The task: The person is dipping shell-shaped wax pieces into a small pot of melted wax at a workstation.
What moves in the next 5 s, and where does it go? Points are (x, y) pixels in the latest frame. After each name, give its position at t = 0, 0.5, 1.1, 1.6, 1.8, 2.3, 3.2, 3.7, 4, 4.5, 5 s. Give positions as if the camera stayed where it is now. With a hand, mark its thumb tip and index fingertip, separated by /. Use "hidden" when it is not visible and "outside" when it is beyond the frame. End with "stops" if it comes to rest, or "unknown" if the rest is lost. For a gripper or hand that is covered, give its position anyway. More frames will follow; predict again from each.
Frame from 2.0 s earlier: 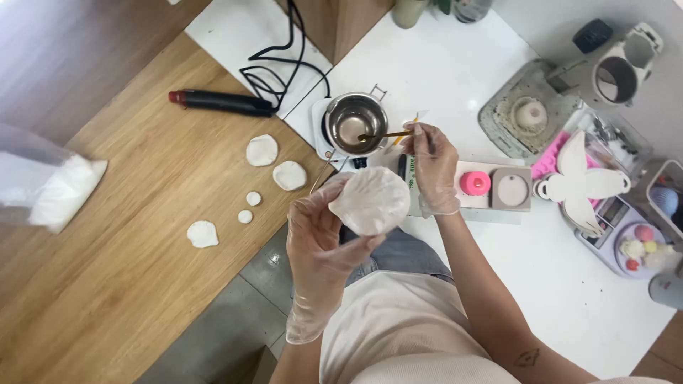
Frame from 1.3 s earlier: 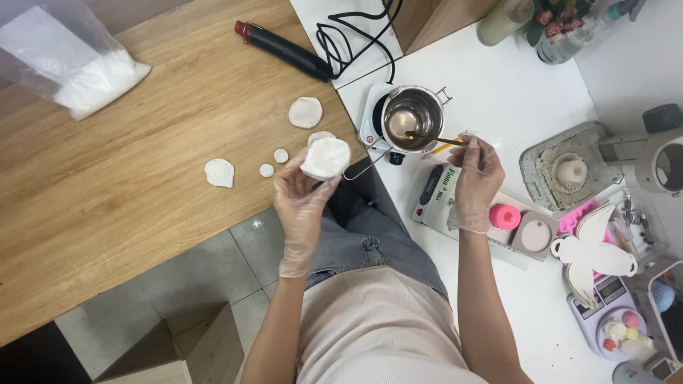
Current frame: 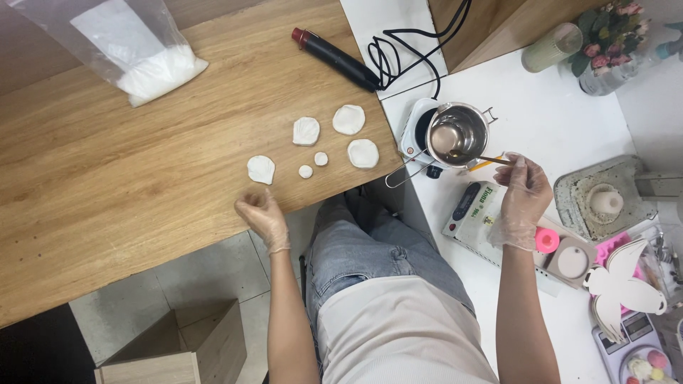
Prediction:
gold spoon: (489, 159) (487, 156) (472, 143) (495, 139) (500, 137) (493, 140) (465, 144) (498, 126) (501, 120) (508, 118) (515, 119)
white shell-shaped piece: (260, 169) (259, 169) (239, 186) (339, 152) (360, 154) (363, 160) (390, 148) (433, 132) stops
left hand: (269, 190)/(249, 193) (272, 171)/(248, 170) (242, 184)/(229, 178) (340, 163)/(345, 153) (361, 157)/(364, 156) (373, 148)/(370, 163) (397, 134)/(391, 135) (453, 111)/(441, 125) (458, 114)/(445, 124) stops
right hand: (520, 160)/(508, 158) (512, 162)/(507, 157) (486, 145)/(487, 138) (511, 137)/(507, 131) (516, 135)/(511, 130) (511, 135)/(503, 131) (507, 140)/(491, 142) (550, 117)/(530, 120) (554, 109)/(533, 112) (558, 102)/(534, 106) (560, 102)/(538, 106)

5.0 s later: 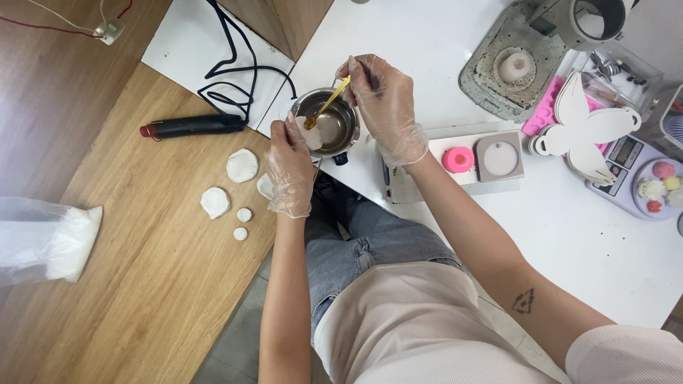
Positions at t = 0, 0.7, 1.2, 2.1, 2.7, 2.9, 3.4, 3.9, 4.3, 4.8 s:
gold spoon: (329, 101) (353, 116) (346, 116) (330, 104) (354, 100) (350, 114) (345, 108) (333, 105) (334, 97) (350, 113)
right hand: (350, 63)/(341, 75) (367, 91)/(360, 102) (375, 86)/(364, 98) (354, 68)/(346, 80) (368, 82)/(363, 85) (368, 90)/(360, 100) (378, 76)/(368, 87) (359, 70)/(349, 80) (354, 69)/(346, 77) (368, 90)/(361, 99)

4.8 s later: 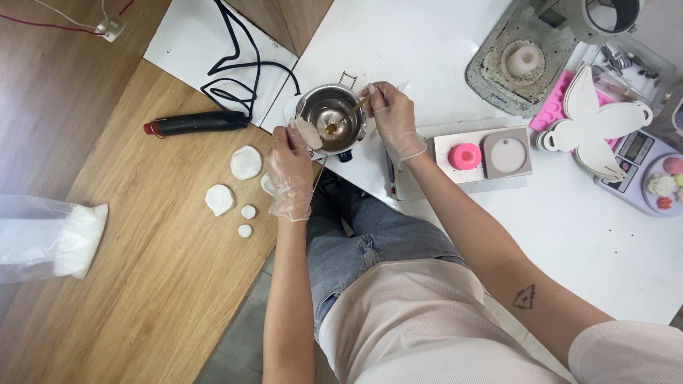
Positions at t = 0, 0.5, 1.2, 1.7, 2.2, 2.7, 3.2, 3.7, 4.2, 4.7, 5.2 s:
gold spoon: (351, 111) (348, 104) (339, 105) (341, 100) (348, 121) (345, 100) (345, 104) (348, 99) (345, 118) (343, 103) (342, 98)
right hand: (369, 87)/(362, 96) (380, 72)/(369, 84) (364, 71)/(355, 79) (362, 75)/(354, 79) (371, 92)/(362, 102) (378, 66)/(366, 80) (370, 67)/(359, 75) (366, 74)/(360, 79) (366, 92)/(357, 102) (373, 69)/(361, 82) (369, 68)/(358, 76)

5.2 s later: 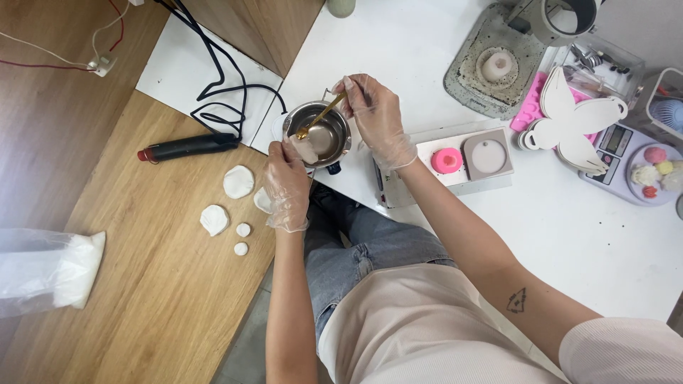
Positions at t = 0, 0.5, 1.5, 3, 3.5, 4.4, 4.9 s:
gold spoon: (323, 112) (339, 112) (323, 115) (326, 115) (318, 116) (336, 133) (321, 120)
white shell-shaped piece: (303, 148) (298, 147) (298, 144) (291, 142) stops
left hand: (290, 141)/(290, 154) (283, 141)/(285, 152) (283, 139)/(285, 152) (280, 141)/(283, 151) stops
right hand: (346, 81)/(337, 90) (350, 93)/(348, 97) (346, 87)/(336, 94) (356, 82)/(346, 93) (338, 90)/(330, 97) (359, 105)/(351, 115) (346, 87)/(337, 98)

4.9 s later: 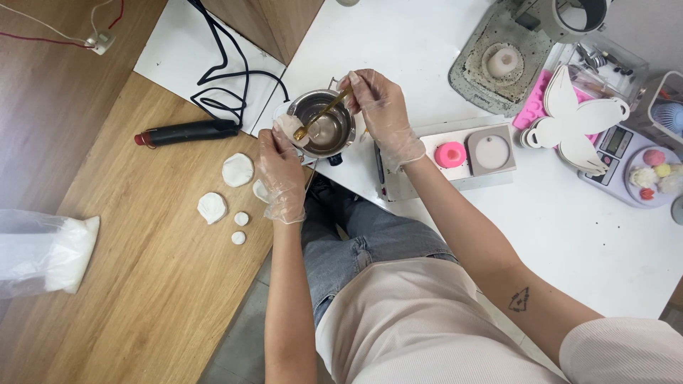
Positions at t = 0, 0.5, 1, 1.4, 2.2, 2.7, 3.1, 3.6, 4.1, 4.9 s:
gold spoon: (324, 110) (327, 111) (339, 118) (342, 114) (338, 106) (339, 127) (332, 113) (331, 99) (344, 124) (326, 108)
white shell-shaped piece: (291, 130) (290, 131) (290, 132) (291, 135) (295, 134) (292, 139) (293, 136) (299, 136) (301, 136) (306, 137)
right hand: (352, 76)/(341, 88) (350, 78)/(342, 87) (353, 96)/(350, 106) (375, 83)/(364, 94) (359, 81)/(352, 86) (366, 97)/(357, 108) (357, 79)/(347, 91) (357, 74)/(347, 80) (359, 103)/(352, 111) (354, 79)/(343, 86)

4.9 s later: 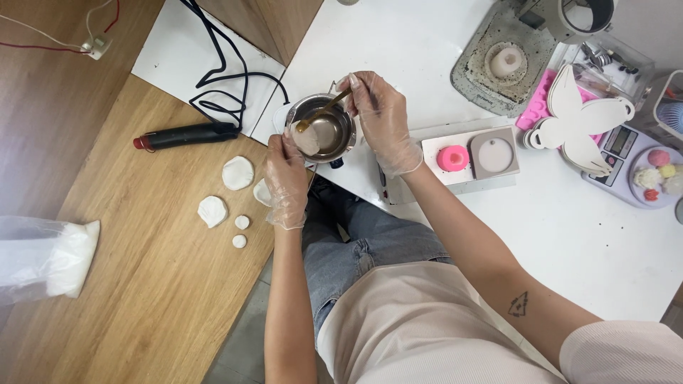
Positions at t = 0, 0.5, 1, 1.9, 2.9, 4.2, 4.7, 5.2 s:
gold spoon: (324, 109) (333, 105) (342, 122) (327, 110) (336, 101) (348, 113) (341, 115) (333, 127)
right hand: (352, 80)/(341, 86) (355, 79)/(348, 86) (361, 101)/(352, 109) (347, 83)/(342, 89) (368, 68)/(356, 80) (372, 106)/(363, 105) (356, 101)/(348, 104) (348, 111)/(341, 113)

